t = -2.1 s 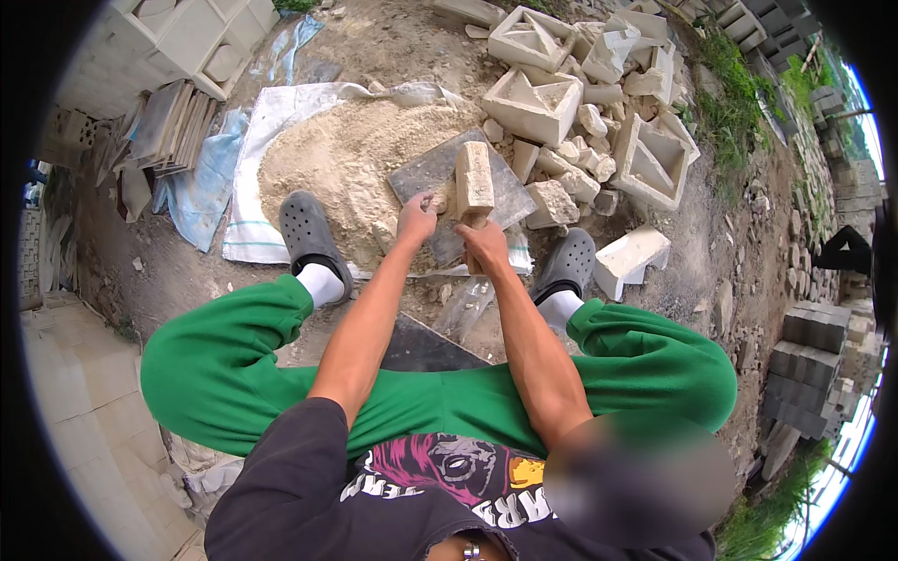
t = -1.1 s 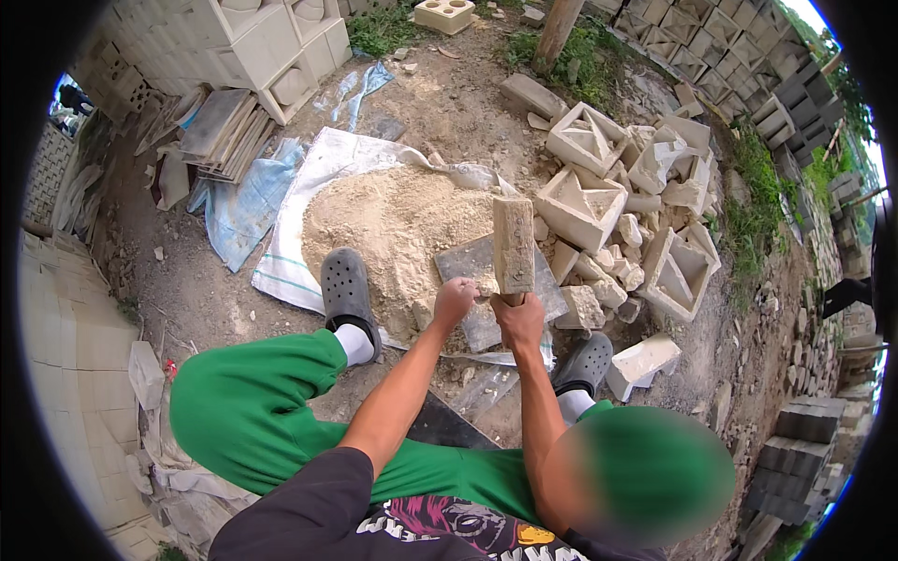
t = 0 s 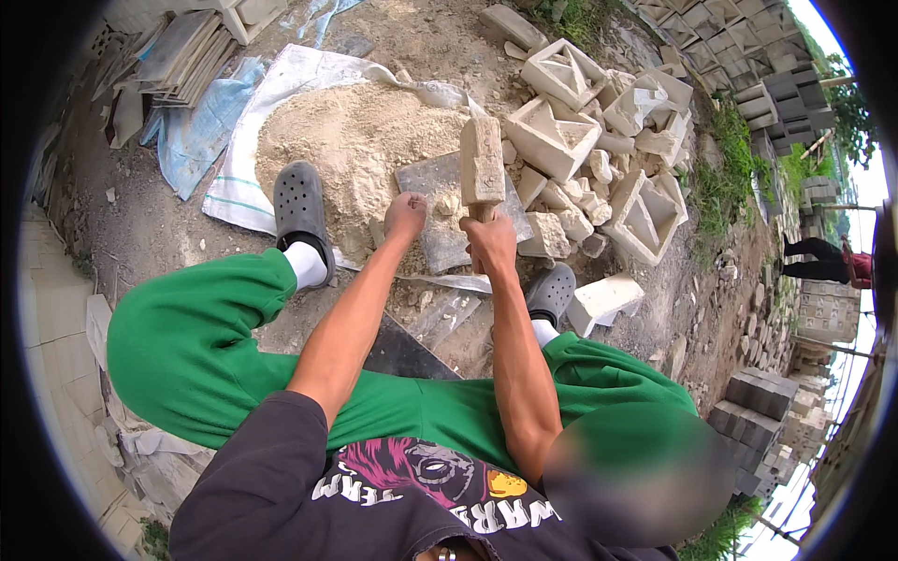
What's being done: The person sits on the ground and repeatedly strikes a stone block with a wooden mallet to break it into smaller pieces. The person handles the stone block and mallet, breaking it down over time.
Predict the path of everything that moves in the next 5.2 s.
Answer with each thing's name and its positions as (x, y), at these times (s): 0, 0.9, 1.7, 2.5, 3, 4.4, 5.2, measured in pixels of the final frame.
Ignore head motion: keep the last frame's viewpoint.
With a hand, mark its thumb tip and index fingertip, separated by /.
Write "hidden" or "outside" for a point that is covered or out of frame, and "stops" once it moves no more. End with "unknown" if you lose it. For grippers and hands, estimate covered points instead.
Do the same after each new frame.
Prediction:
wooden mallet: (483, 165) (472, 192) (481, 175) (458, 192) (469, 182) (478, 165) (457, 197)
left hand: (423, 202)/(422, 200) (443, 214)/(439, 195) (442, 217)/(439, 206) (437, 209)/(435, 194) (438, 208)/(436, 197) (434, 207)/(428, 199) (432, 208)/(427, 200)
right hand: (465, 222)/(472, 224) (458, 239)/(465, 247) (461, 231)/(468, 239) (455, 245)/(462, 249) (459, 236)/(464, 235) (454, 216)/(465, 219) (455, 253)/(466, 258)

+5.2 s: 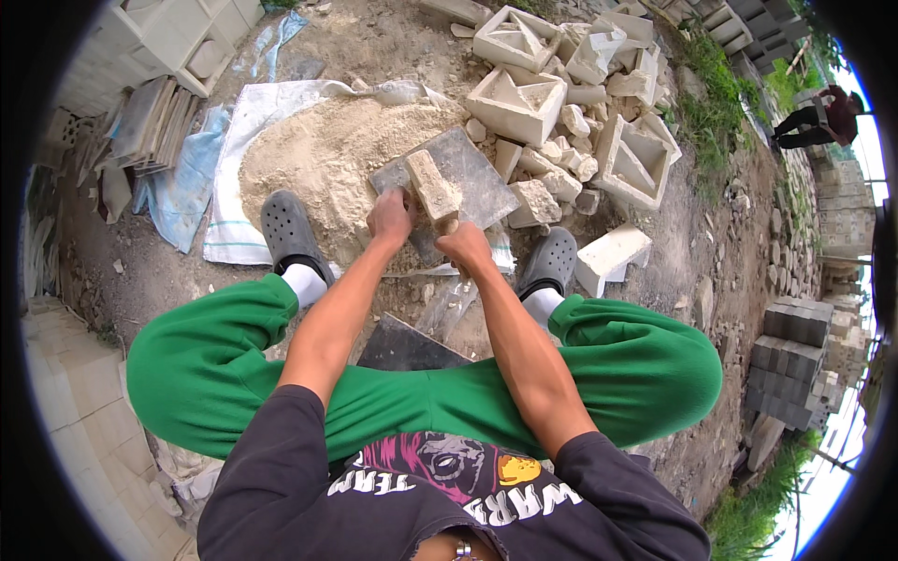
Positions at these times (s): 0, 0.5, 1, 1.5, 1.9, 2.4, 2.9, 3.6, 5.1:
wooden mallet: (434, 188) (480, 186) (444, 179) (436, 177) (435, 187) (435, 184) (433, 188) (455, 192) (421, 192)
left hand: (413, 204)/(406, 198) (419, 204)/(418, 199) (420, 206)/(417, 191) (413, 202)/(410, 197) (413, 202)/(411, 197) (414, 203)/(412, 197) (412, 204)/(408, 199) (409, 209)/(399, 201) (392, 208)/(391, 204)
right hand: (444, 243)/(458, 245) (465, 232)/(473, 238) (450, 232)/(461, 231) (441, 234)/(452, 233) (440, 239)/(455, 242) (443, 239)/(455, 237) (442, 240)/(450, 244) (442, 242)/(448, 250) (431, 235)/(445, 231)

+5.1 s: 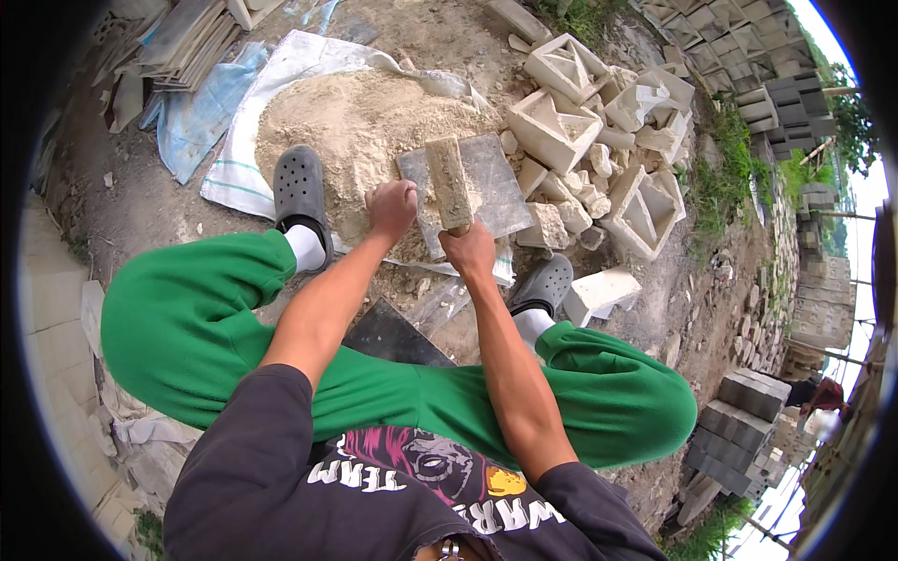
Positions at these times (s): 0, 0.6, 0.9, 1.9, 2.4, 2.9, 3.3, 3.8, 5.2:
wooden mallet: (449, 185) (488, 177) (483, 163) (464, 178) (468, 185) (486, 163) (477, 160) (475, 179) (467, 175)
left hand: (413, 192)/(413, 188) (442, 206)/(442, 189) (440, 203)/(436, 185) (429, 202)/(423, 186) (435, 207)/(431, 196) (438, 190)/(439, 184) (424, 186)/(427, 178) (433, 193)/(437, 186) (404, 192)/(400, 185)
right hand: (447, 230)/(460, 230) (466, 229)/(475, 229) (464, 215)/(473, 217) (455, 232)/(462, 233) (452, 239)/(459, 245) (460, 214)/(468, 222) (458, 214)/(466, 220) (460, 232)/(468, 239) (445, 225)/(455, 230)

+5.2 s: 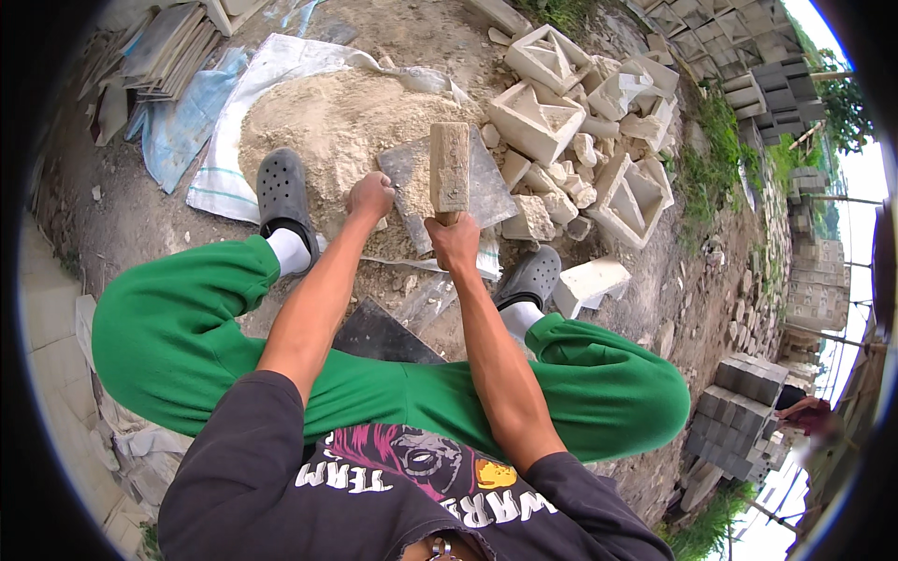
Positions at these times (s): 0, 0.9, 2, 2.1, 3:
wooden mallet: (449, 171) (478, 186) (474, 157) (479, 163) (474, 147)
left hand: (388, 191)/(384, 184) (408, 186)/(411, 178) (404, 191)/(401, 179) (406, 192)/(403, 178) (401, 196)/(397, 183)
right hand: (429, 222)/(440, 226) (452, 232)/(458, 238) (450, 209)/(458, 214) (452, 213)/(460, 217) (450, 200)/(458, 207)

